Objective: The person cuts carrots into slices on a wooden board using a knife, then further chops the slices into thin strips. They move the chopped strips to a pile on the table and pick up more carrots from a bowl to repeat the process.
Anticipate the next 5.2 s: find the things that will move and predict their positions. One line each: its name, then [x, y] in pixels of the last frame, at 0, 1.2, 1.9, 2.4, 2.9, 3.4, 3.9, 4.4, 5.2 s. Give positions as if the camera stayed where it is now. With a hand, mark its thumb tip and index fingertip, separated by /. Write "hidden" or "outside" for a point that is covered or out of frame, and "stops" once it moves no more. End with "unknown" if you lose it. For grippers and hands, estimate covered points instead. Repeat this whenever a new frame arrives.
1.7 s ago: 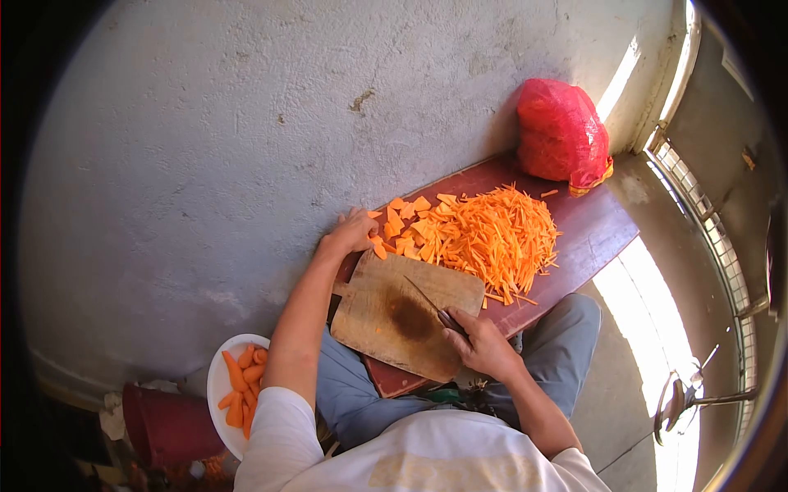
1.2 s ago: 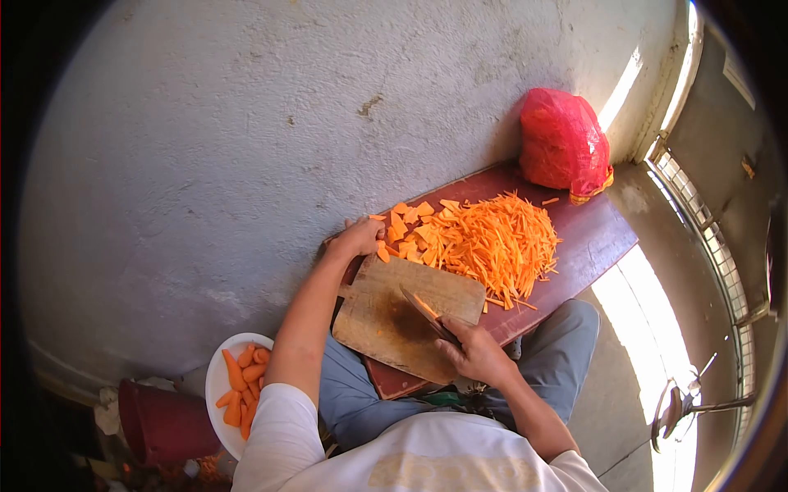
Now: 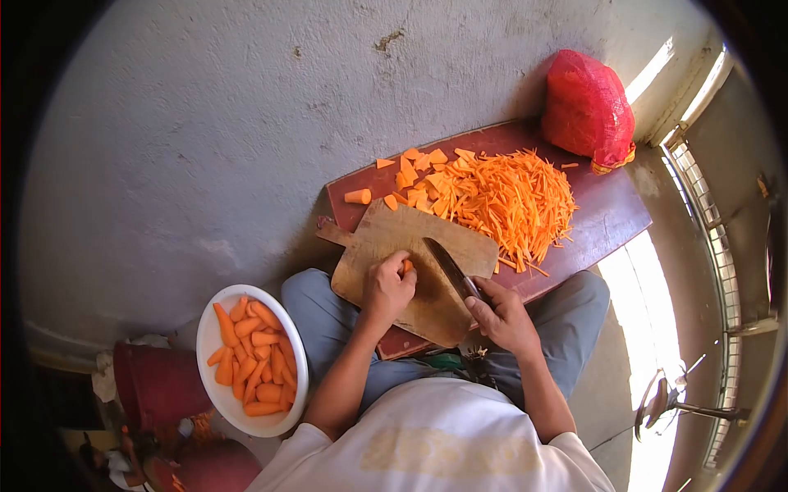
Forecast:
cleaver knife: [456, 274] [443, 279] [444, 270] [434, 268] [444, 281] [443, 290] [427, 271] [428, 270] [436, 282]
stack of carrot slices: [405, 266] [419, 273] [423, 273] [422, 270] [425, 273] stops
left hand: [412, 271]/[409, 260] [417, 283]/[418, 260] [426, 283]/[426, 266] [424, 284]/[425, 271] [421, 285]/[426, 273] [408, 293]/[422, 276] stops
right hand: [467, 301]/[465, 286] [454, 301]/[453, 283] [457, 297]/[458, 281] [446, 293]/[446, 270] [457, 313]/[459, 287] [454, 331]/[458, 300] [438, 309]/[439, 284] [441, 306]/[442, 285] [445, 312]/[450, 294]

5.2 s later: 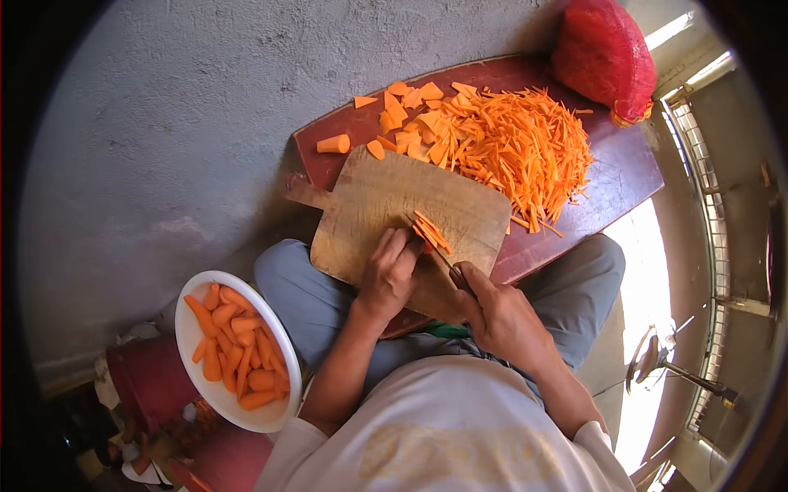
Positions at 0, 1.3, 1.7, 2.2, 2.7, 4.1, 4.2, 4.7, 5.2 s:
cleaver knife: [443, 258] [441, 249] [430, 245] [431, 248] [442, 236] [488, 239] [510, 242] [530, 236] [455, 262]
small bunch of carrot strips: [431, 231] [431, 231] [431, 231] [431, 231] hidden [484, 220] [492, 218] hidden hidden
left hand: [409, 258]/[423, 240] [415, 247]/[421, 240] [415, 254]/[422, 244] [414, 255]/[421, 243] [414, 252]/[419, 247] [461, 243]/[456, 209] [487, 231]/[488, 182] [460, 166]/[456, 148] [425, 256]/[423, 241]
right hand: [458, 298]/[461, 273] [455, 288]/[460, 268] [445, 282]/[449, 262] [447, 286]/[448, 266] [456, 273]/[460, 252] [499, 287]/[497, 251] [513, 284]/[509, 247] [537, 274]/[539, 239] [481, 299]/[477, 272]

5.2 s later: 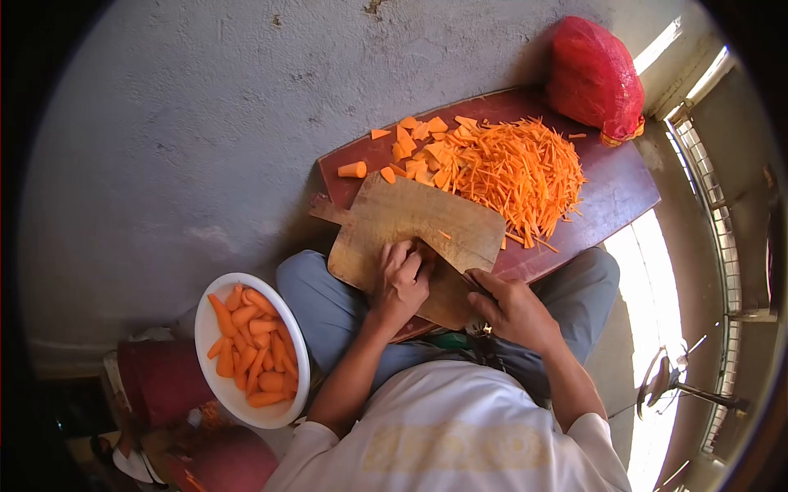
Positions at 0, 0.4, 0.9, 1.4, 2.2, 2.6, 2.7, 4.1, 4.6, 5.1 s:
cleaver knife: [451, 267] [454, 275] [442, 261] [440, 269] [424, 255] [426, 258] [427, 260] [516, 215] [496, 226] [484, 246]
stack of carrot slices: hidden hidden hidden hidden hidden hidden hidden hidden [405, 141] [431, 243]
left hand: [427, 266]/[426, 253] [425, 267]/[431, 253] [416, 274]/[430, 253] [417, 273]/[428, 255] [420, 271]/[424, 259] [421, 269]/[424, 260] [421, 267]/[424, 259] [409, 181]/[403, 162] [414, 143]/[405, 124] [439, 250]/[434, 224]
right hand: [473, 299]/[471, 276] [473, 311]/[472, 288] [456, 295]/[458, 274] [456, 304]/[456, 284] [440, 290]/[442, 271] [442, 290]/[444, 270] [442, 293]/[444, 273] [541, 220]/[524, 209] [514, 227]/[505, 240] [499, 255]/[488, 251]

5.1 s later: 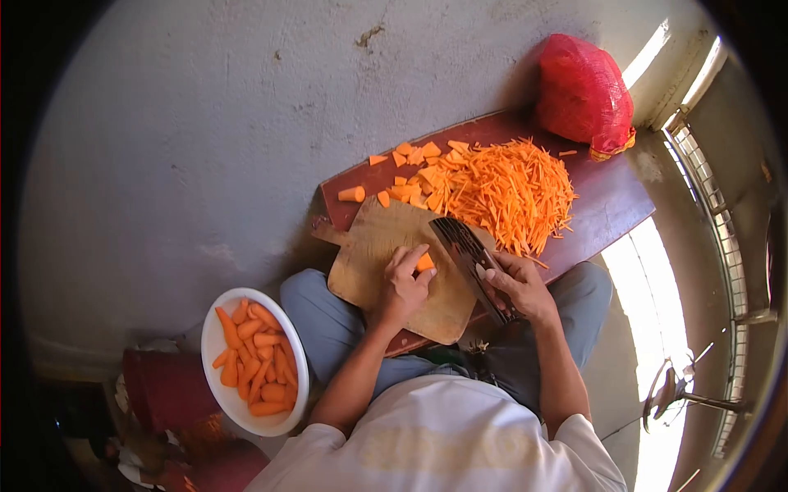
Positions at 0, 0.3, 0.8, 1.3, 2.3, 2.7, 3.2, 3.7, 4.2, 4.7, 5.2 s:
cleaver knife: [470, 263] [455, 263] [437, 279] [435, 274] [424, 270] [419, 264] [417, 266] [418, 269] [410, 264] [418, 260] [453, 258]
stack of carrot slices: [424, 262] [425, 268] [424, 271] [422, 270] [419, 273] [417, 273] [416, 276] [416, 277] [414, 277] [420, 270] hidden
left hand: [432, 268]/[426, 244] [429, 280]/[422, 258] [424, 285]/[424, 268] [419, 290]/[422, 270] [412, 286]/[420, 268] [414, 283]/[418, 270] [411, 280]/[414, 273] [410, 282]/[413, 274] [412, 286]/[414, 275] [411, 280]/[410, 272] [404, 275]/[404, 272]
right hand: [484, 271]/[475, 268] [467, 293]/[466, 274] [451, 313]/[451, 288] [446, 308]/[448, 288] [437, 300]/[437, 282] [434, 294]/[434, 277] [432, 295]/[435, 279] [429, 296]/[432, 282] [424, 290]/[427, 275] [431, 287]/[434, 271] [468, 263]/[468, 254]

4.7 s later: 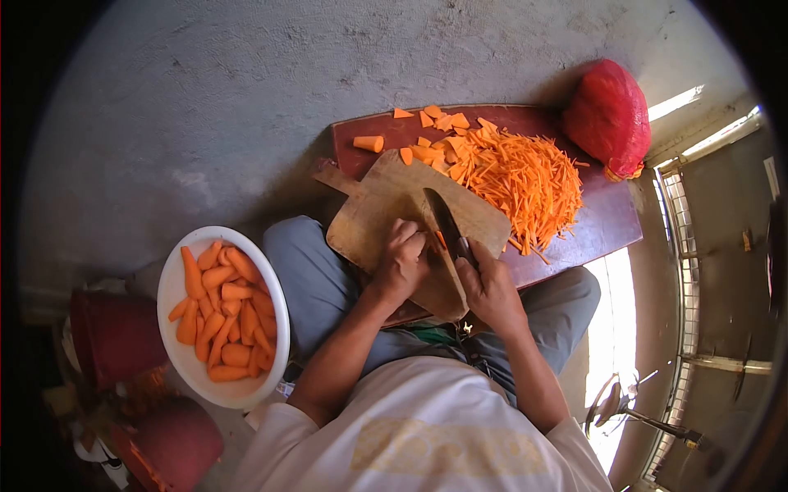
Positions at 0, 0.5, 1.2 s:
cleaver knife: [448, 229] [479, 235] [545, 196]
left hand: [427, 249]/[429, 240] [422, 242]/[423, 239] [456, 149]/[455, 132]
right hand: [459, 260]/[460, 245] [496, 244]/[492, 234] [555, 210]/[548, 194]

